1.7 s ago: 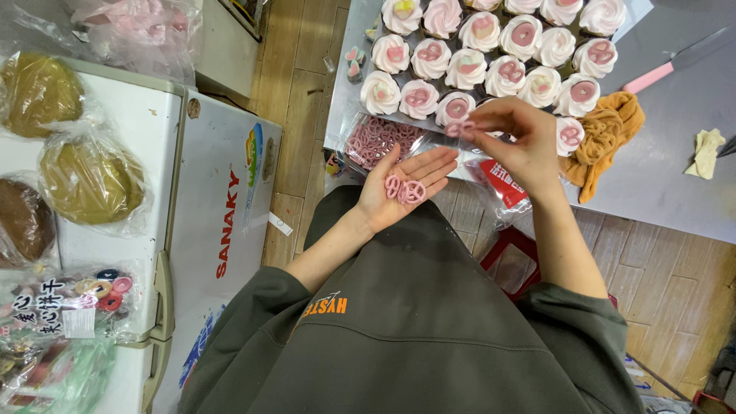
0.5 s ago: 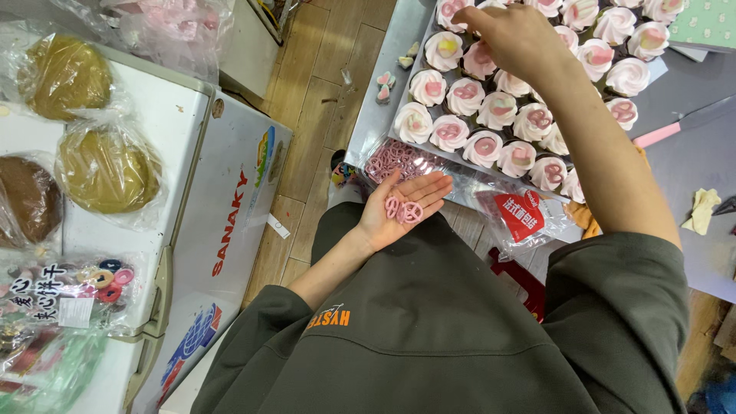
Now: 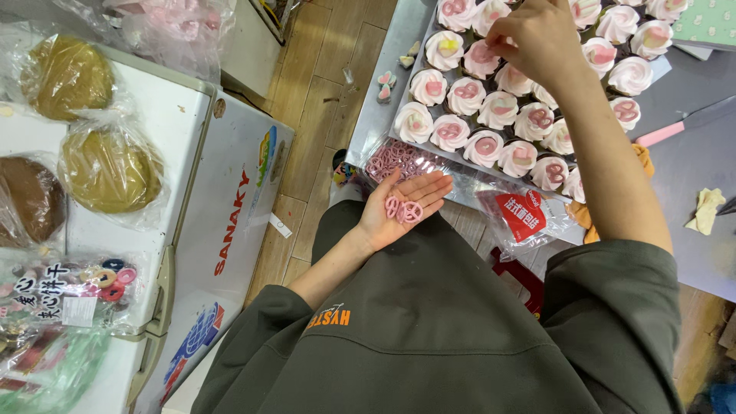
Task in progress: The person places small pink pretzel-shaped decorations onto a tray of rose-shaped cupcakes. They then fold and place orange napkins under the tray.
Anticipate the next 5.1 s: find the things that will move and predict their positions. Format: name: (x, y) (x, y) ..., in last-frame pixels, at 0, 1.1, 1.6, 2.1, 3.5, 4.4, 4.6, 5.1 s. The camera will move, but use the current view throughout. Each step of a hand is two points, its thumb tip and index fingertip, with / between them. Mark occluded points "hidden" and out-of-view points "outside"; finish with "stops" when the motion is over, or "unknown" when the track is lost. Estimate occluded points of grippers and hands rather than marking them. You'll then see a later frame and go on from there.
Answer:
pink pretzel decoration: (485, 52) (490, 67) stops
pink pretzel decoration: hidden (444, 224) (485, 212) (485, 216) (534, 212) (651, 90) stops
pink pretzel decoration: (393, 207) (421, 212) (437, 230) (446, 239) (434, 216) (422, 211) (423, 213) (450, 232)
left hand: (397, 167)/(440, 173) (423, 165)/(480, 178) (449, 196)/(474, 195) (460, 215)/(472, 208) (450, 196)/(462, 189) (429, 190)/(448, 183) (429, 190)/(451, 185) (444, 182)/(488, 196)
right hand: (503, 50)/(504, 44) (458, 236)/(448, 214) (483, 202)/(480, 190) (491, 208)/(482, 198) (538, 209)/(531, 189) (644, 87)/(658, 84) (665, 83)/(676, 80) (461, 249)/(457, 226)

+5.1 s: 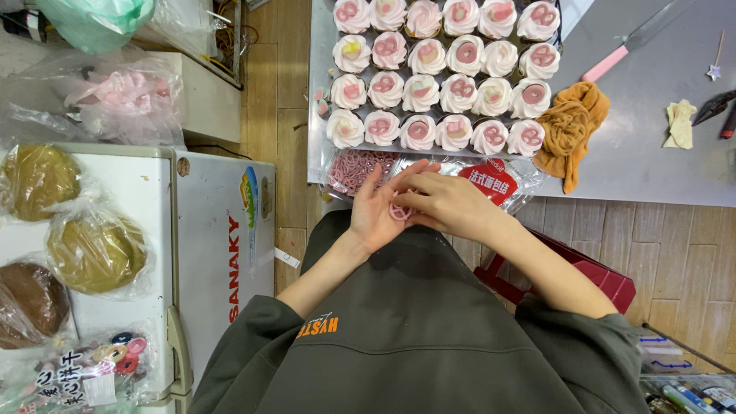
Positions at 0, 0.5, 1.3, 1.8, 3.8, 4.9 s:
pink pretzel decoration: hidden (413, 192) (448, 5) (423, 14) (422, 21) (422, 21)
pink pretzel decoration: (399, 210) (399, 207) (393, 208) (385, 205) outside hidden
left hand: (377, 166)/(424, 166) (396, 184)/(424, 186) (393, 187)/(422, 185) (382, 184)/(411, 182) (341, 180)/(381, 173) (340, 183)/(321, 157)
right hand: (409, 223)/(397, 202) (419, 197)/(412, 182) (460, 4)/outside (430, 7)/(431, 1) outside (390, 224)/(384, 217)

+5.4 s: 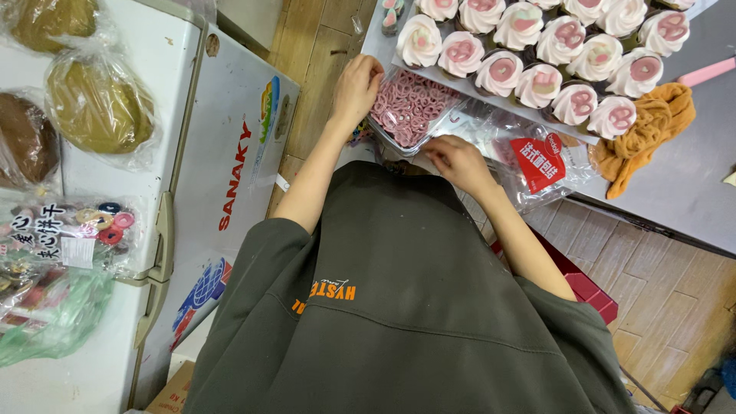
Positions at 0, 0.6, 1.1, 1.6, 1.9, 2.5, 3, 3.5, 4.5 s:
handful of pink pretzel decorations: hidden hidden hidden (412, 117) (415, 131) (417, 120) (386, 100) (390, 96) (452, 163)
left hand: (380, 77)/(377, 70) (399, 142)/(400, 120) (407, 125)/(417, 116) (417, 119)/(423, 107) (425, 137)/(428, 128) (419, 113)/(428, 109) (388, 93)/(396, 91) (392, 89)/(399, 87) (453, 153)/(470, 147)
right hand: (429, 158)/(424, 149) (423, 140)/(419, 122) (432, 133)/(432, 125) (428, 140)/(429, 130) (433, 143)/(430, 128) outside outside outside (499, 165)/(483, 151)

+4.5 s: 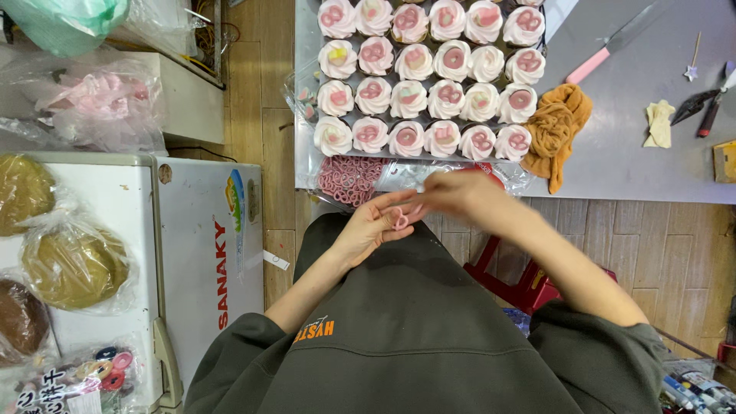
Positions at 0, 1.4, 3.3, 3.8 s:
handful of pink pretzel decorations: (399, 219) (408, 197) hidden hidden
left hand: (396, 211)/(412, 194) (340, 170)/(412, 162) (318, 172)/(321, 161) (350, 176)/(346, 169)
right hand: (440, 209)/(420, 201) (419, 218)/(409, 194) outside (421, 222)/(423, 209)

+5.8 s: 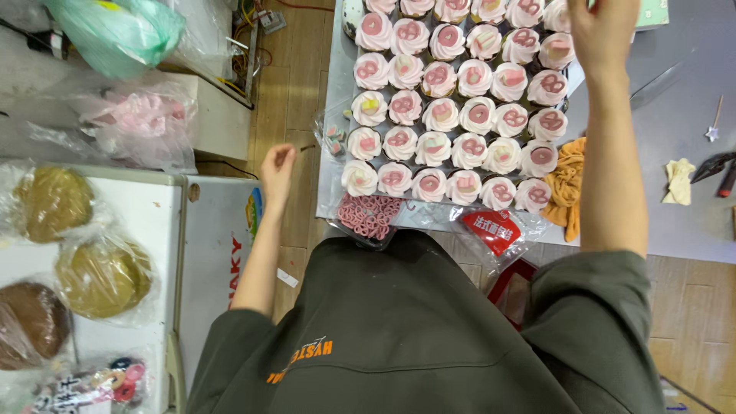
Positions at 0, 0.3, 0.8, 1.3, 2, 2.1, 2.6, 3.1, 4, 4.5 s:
clear plastic box of pink pretzels: (368, 215) (368, 215) (368, 215) (375, 207) (365, 221) (366, 216) (374, 213) (374, 226) (335, 352) (343, 339)
clear plastic lid: (335, 132) (330, 130) (288, 130) (272, 251) (362, 231) (363, 225) (374, 217) (374, 228) (334, 356) (344, 338)
left hand: (296, 151)/(293, 147) (328, 124)/(310, 118) (276, 146)/(266, 141) (292, 262)/(272, 236) (337, 240)/(324, 218) (338, 231)/(326, 213) (345, 220)/(330, 208) (344, 241)/(341, 231) (317, 294)/(322, 292) (308, 344)/(303, 329)

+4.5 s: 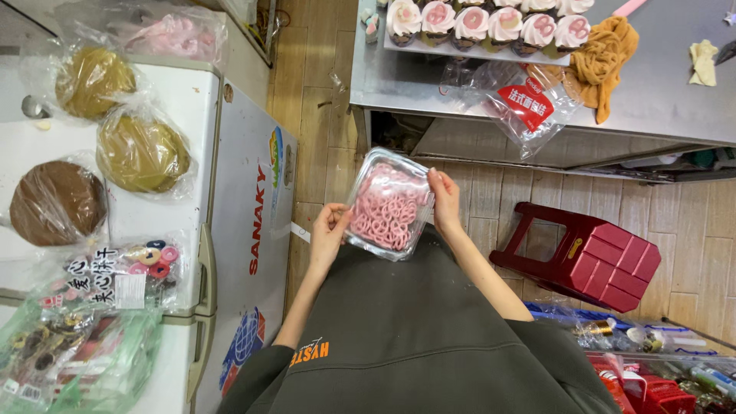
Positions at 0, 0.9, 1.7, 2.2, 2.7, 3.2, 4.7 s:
clear plastic box of pink pretzels: (386, 206) (321, 160) (55, 391) outside outside hidden hidden
clear plastic lid: (388, 202) (321, 160) (56, 391) outside outside hidden hidden
clear plastic bag with red label: (527, 103) (527, 103) (527, 103) (527, 103) (527, 103) (527, 103) (478, 130)
left hand: (353, 214)/(346, 204) (323, 195)/(323, 190) (73, 399)/(86, 407) (47, 362)/(30, 407) (344, 136)/(334, 115) (427, 87)/(412, 66) (449, 103)/(439, 107)
right hand: (433, 171)/(428, 185) (382, 206)/(373, 203) (260, 210)/(259, 208) (265, 212)/(266, 205) (355, 171)/(355, 165) (457, 145)/(456, 142) (470, 132)/(464, 123)

